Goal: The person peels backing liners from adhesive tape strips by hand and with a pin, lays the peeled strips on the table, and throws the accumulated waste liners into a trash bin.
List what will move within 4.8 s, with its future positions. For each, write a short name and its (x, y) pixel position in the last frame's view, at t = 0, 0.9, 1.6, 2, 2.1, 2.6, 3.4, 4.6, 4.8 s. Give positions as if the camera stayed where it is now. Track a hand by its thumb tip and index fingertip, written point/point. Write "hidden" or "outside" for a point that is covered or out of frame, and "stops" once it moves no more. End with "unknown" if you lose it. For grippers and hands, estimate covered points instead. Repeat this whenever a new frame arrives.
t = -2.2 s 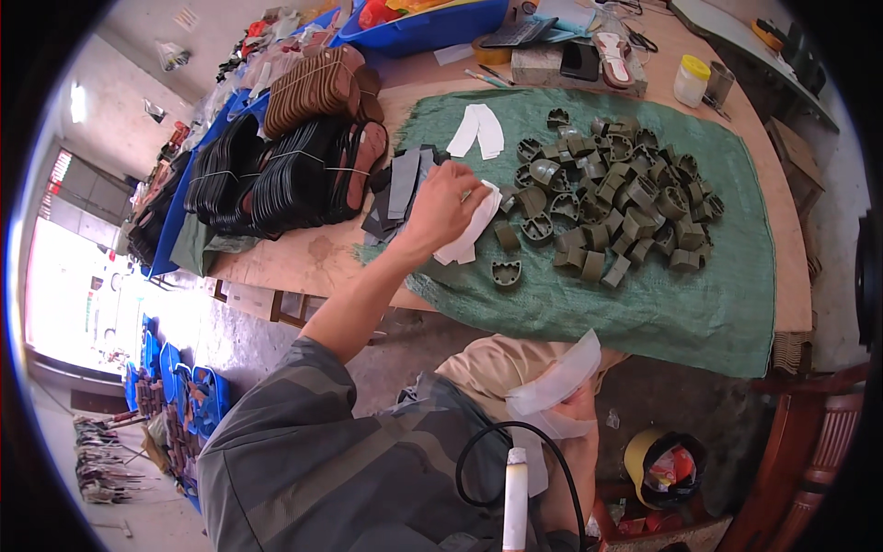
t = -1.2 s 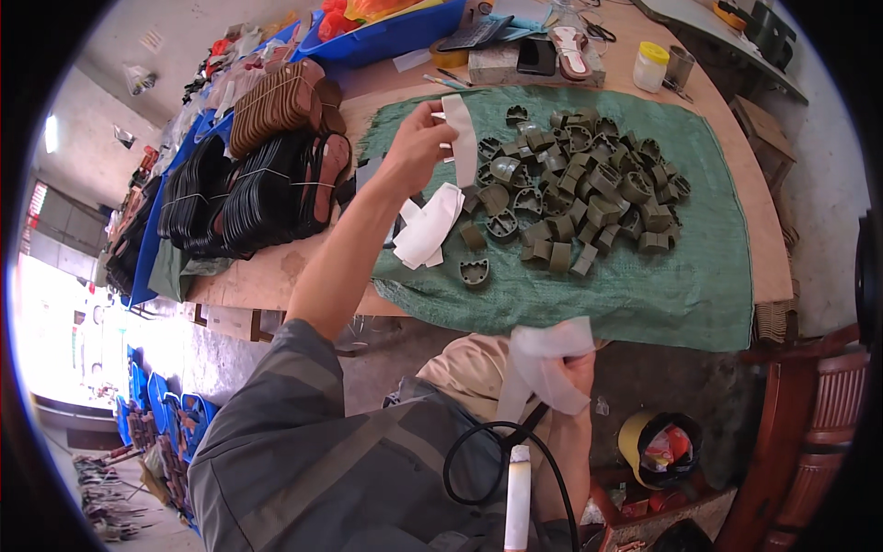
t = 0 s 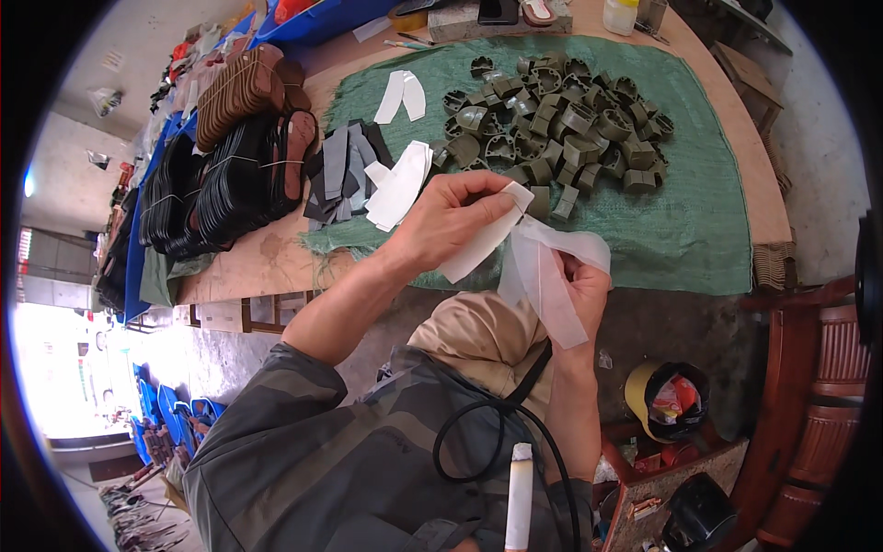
bunch of translucent backing liners: (552, 269) (553, 267) (554, 266) (551, 275) (534, 283) (500, 371) (516, 351) (557, 262) (558, 265)
white curved tape strip: (488, 236) (494, 244) (506, 268) (496, 265) (488, 252) (408, 171) (401, 185) stops
white curved tape strip: (389, 98) (389, 98) (389, 98) (389, 98) (389, 98) (389, 98) hidden (498, 224) (499, 236)
left hand: (512, 197)/(524, 199) (523, 205)/(529, 204) (526, 221)/(542, 217) (517, 218)/(529, 225) (505, 207)/(516, 213) (400, 134)/(395, 137) (395, 92)/(380, 89) (511, 225)/(524, 200) (514, 221)/(522, 219)
right hand: (546, 245)/(540, 236) (549, 241)/(543, 233) (555, 242)/(547, 233) (538, 279)/(535, 270) (499, 301)/(504, 295) (493, 388)/(491, 375) (502, 371)/(502, 356) (549, 253)/(547, 255) (543, 255)/(544, 252)

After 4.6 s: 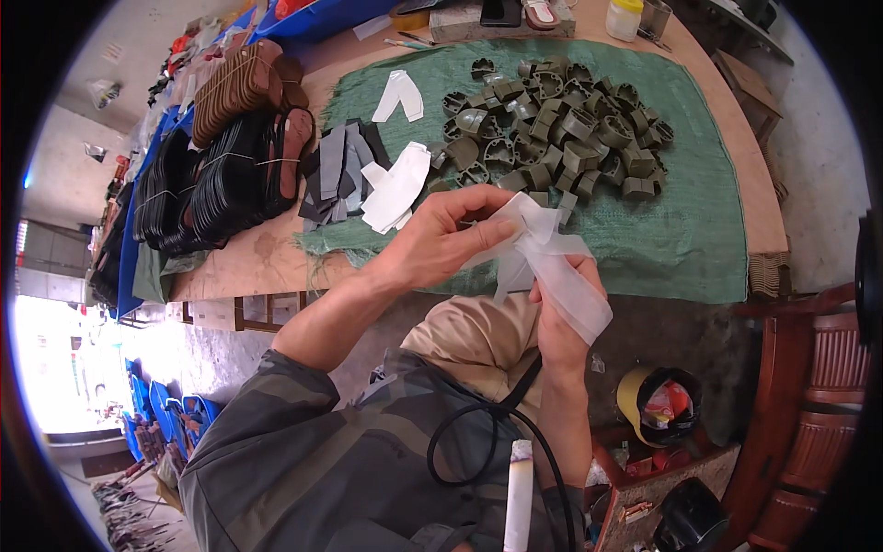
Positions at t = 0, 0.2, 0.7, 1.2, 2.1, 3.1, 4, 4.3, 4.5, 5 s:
bunch of translucent backing liners: (555, 270) (556, 273) (563, 272) (548, 284) (506, 357) (528, 347) (566, 267) (564, 271) (561, 272) (555, 289)
white curved tape strip: (497, 232) (498, 243) (506, 271) (497, 269) (407, 185) (399, 187) stops
white curved tape strip: (386, 97) (386, 97) (386, 97) (386, 97) (386, 97) (395, 56) (508, 232) (500, 251) (503, 262) (512, 275)
left hand: (510, 232)/(523, 207) (513, 228)/(520, 226) (521, 239)/(533, 242) (511, 227)/(528, 236) (414, 165)/(407, 162) (413, 65)/(404, 70) (520, 216)/(529, 202) (521, 221)/(527, 218) (524, 235)/(528, 232) (521, 240)/(532, 245)
right hand: (547, 261)/(545, 263) (541, 263)/(542, 259) (541, 262)/(537, 253) (538, 274)/(531, 257) (508, 359)/(499, 348) (528, 345)/(525, 323) (537, 269)/(548, 250) (531, 272)/(545, 251) (551, 263)/(544, 257) (532, 276)/(538, 261)

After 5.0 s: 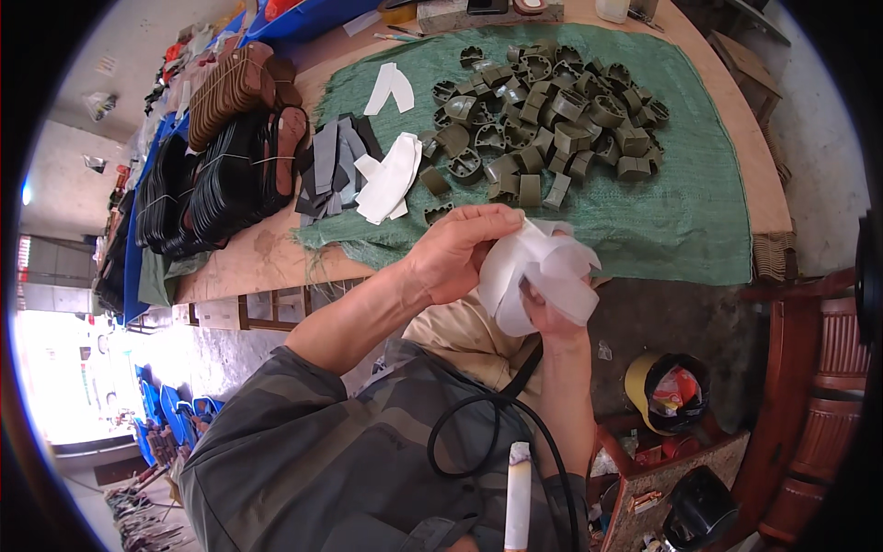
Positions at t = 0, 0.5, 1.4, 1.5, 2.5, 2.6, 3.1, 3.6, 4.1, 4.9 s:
bunch of translucent backing liners: (552, 272) (497, 348) (511, 346) (516, 345) (522, 308) (521, 308) (525, 307) (538, 265) (545, 271) (548, 268)
white curved tape strip: (505, 258) (444, 212) (390, 177) stops
white curved tape strip: (378, 90) (378, 90) (384, 99) (385, 99) (366, 98) (366, 97) (343, 98) (468, 236) (483, 240) (490, 270)
white curved tape strip: hidden hidden hidden hidden (386, 95) (384, 100) (357, 91) stops
left hand: (512, 221)/(523, 226) (442, 152)/(456, 164) (393, 87)/(376, 87) (395, 86)/(381, 87) (354, 87)/(357, 92) (353, 90)/(357, 93) (344, 91)/(344, 85) (488, 211)/(504, 186) (501, 217)/(516, 211) (505, 224)/(523, 233)
right hand: (527, 260)/(534, 244) (491, 353)/(476, 328) (515, 359)/(509, 331) (519, 360)/(513, 331) (515, 318)/(525, 294) (522, 315)/(524, 298) (522, 311)/(526, 298) (514, 259)/(525, 235) (517, 262)/(530, 250) (544, 263)/(541, 251)

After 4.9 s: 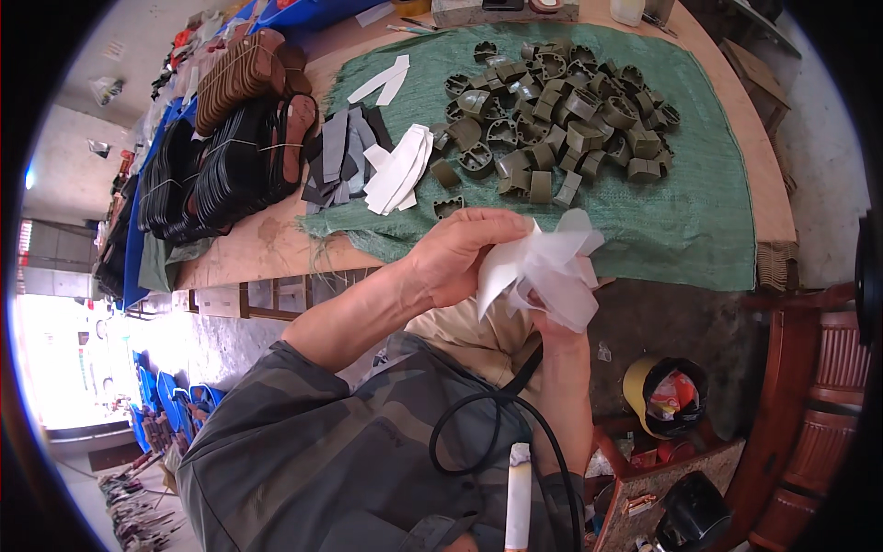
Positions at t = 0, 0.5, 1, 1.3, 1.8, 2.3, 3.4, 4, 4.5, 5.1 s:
bunch of translucent backing liners: (556, 266) (499, 347) (515, 345) (517, 339) (531, 297) (566, 256) (568, 258) (563, 264) (562, 277) (548, 291)
white curved tape strip: (499, 265) (401, 148) (400, 170) stops
white curved tape strip: (373, 83) (373, 83) (373, 83) (388, 70) (417, 83) (493, 217) (511, 247) (512, 258) (501, 273) (497, 273)
left hand: (517, 220)/(535, 229) (398, 111)/(397, 112) (405, 108)/(400, 110) (389, 73)/(378, 65) (418, 75)/(428, 69) (500, 184)/(525, 184) (524, 213)/(537, 221) (521, 217)/(538, 229) (519, 238)/(528, 251) (510, 226)/(518, 242)
right hand: (552, 261)/(550, 249) (481, 382)/(475, 363) (524, 329)/(510, 318) (520, 324)/(507, 309) (531, 298)/(521, 271) (560, 251)/(562, 219) (559, 258)/(557, 237) (568, 265)/(540, 239) (568, 274)/(556, 249) (557, 280)/(528, 265)

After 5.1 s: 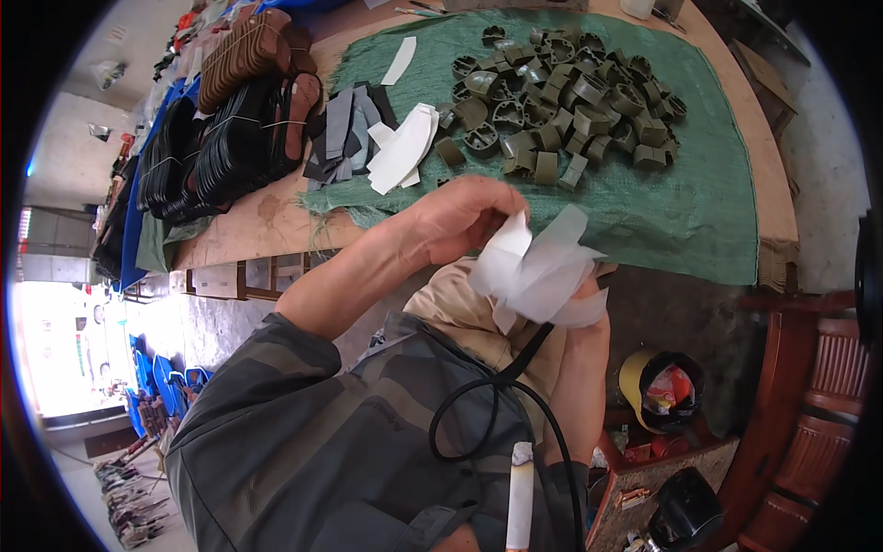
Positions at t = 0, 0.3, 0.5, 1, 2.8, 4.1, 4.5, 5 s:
bunch of translucent backing liners: (552, 275) (495, 332) (488, 325) (529, 320) (572, 261) (568, 263) (558, 268) (520, 303)
white curved tape strip: (502, 253) (406, 132) (410, 138) (410, 148) stops
white curved tape strip: (400, 61) (400, 61) (400, 61) (406, 53) (522, 202) (506, 253) (502, 255) (475, 240)
left hand: (518, 204)/(525, 221) (392, 82)/(406, 87) (394, 99)/(391, 97) (406, 45)/(398, 46) (512, 188)/(530, 166) (525, 214)/(542, 216) (513, 220)/(525, 227) (488, 181)/(495, 186)
right hand: (561, 264)/(533, 248) (492, 293)/(505, 274) (498, 304)/(503, 305) (545, 300)/(524, 295) (551, 249)/(561, 227) (528, 253)/(548, 230) (539, 273)/(550, 243) (519, 336)/(509, 272)

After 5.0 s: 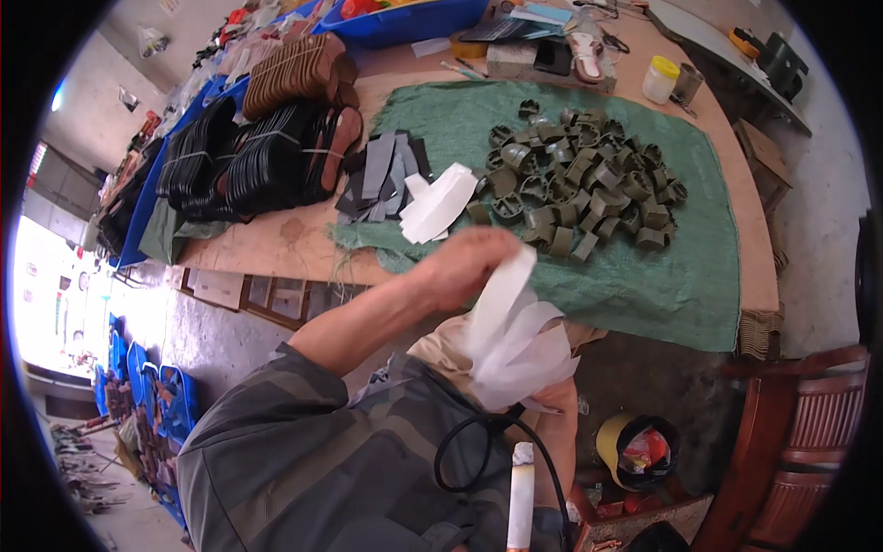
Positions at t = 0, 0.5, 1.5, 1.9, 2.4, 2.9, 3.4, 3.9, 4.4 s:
bunch of translucent backing liners: (524, 357) (535, 347) (558, 324) (622, 349) (627, 380) (627, 418) (659, 456) (645, 452) (632, 447)
white curved tape strip: (499, 297) (467, 201) (445, 201) (445, 201) (445, 201) (445, 201) hidden hidden hidden
left hand: (517, 247)/(522, 252) (468, 169)/(465, 164) (522, 320)/(552, 209) (628, 319)/(629, 345) (655, 342)/(646, 379) (658, 392)/(640, 427) (612, 420)/(613, 408) (568, 399)/(584, 388) (585, 403)/(599, 394)
right hand: (522, 386)/(516, 328) (520, 357)/(519, 338) (551, 314)/(553, 285) (591, 365)/(581, 354) (625, 411)/(659, 409) (616, 422)/(630, 413) (661, 455)/(663, 463) (630, 455)/(631, 453) (637, 464)/(642, 462)

